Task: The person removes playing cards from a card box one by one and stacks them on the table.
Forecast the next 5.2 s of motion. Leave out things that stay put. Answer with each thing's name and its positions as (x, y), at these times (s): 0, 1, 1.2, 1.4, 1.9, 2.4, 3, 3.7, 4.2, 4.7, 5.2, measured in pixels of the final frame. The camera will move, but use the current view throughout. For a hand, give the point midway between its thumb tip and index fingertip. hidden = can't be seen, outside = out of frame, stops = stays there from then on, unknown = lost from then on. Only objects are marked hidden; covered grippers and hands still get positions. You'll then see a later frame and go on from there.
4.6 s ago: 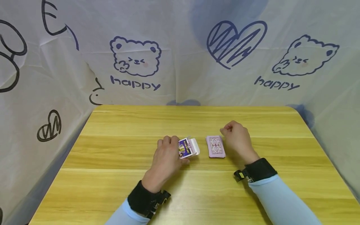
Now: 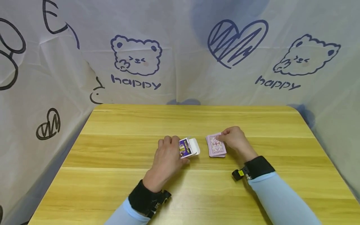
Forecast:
pink-backed playing card: hidden hidden hidden hidden hidden (199, 150) (200, 145) (204, 136) (215, 135) (221, 139) (219, 144)
right hand: (216, 137) (216, 135) (213, 136) (206, 138) (195, 148) (195, 150) (201, 143) (206, 138) (215, 132) (221, 132) (218, 136)

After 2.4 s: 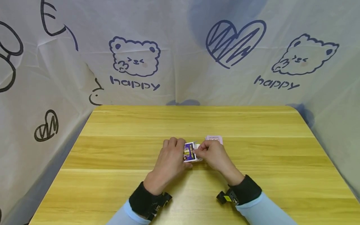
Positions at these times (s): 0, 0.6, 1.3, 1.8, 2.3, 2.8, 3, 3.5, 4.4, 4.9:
purple and white card box: (190, 153) (185, 149) (184, 148) (185, 148) (185, 148) (186, 148) (186, 148) (186, 149) (187, 149) (189, 152)
pink-backed playing card: (196, 151) (197, 146) (201, 137) (212, 135) (219, 139) (217, 144) (216, 146) (215, 147) (214, 144) (214, 144)
left hand: (187, 154) (183, 151) stops
right hand: (194, 151) (201, 143) (205, 138) (214, 132) (220, 132) (217, 136) (217, 138) (217, 139) (202, 139) (194, 151)

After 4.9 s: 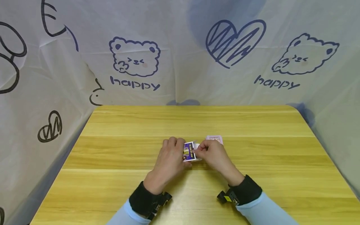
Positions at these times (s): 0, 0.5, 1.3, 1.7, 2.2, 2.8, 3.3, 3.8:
purple and white card box: (189, 152) (187, 151) (185, 147) (185, 148) (185, 148) (185, 148) (185, 149) (181, 148)
pink-backed playing card: (196, 151) (197, 149) (208, 133) (218, 139) (217, 144) (216, 146) stops
left hand: (187, 153) (184, 152) (181, 149) (182, 150) (182, 150) (182, 150) (182, 151) (179, 151)
right hand: (194, 151) (199, 148) (212, 128) (219, 130) (217, 136) (217, 139) (220, 133) (225, 138)

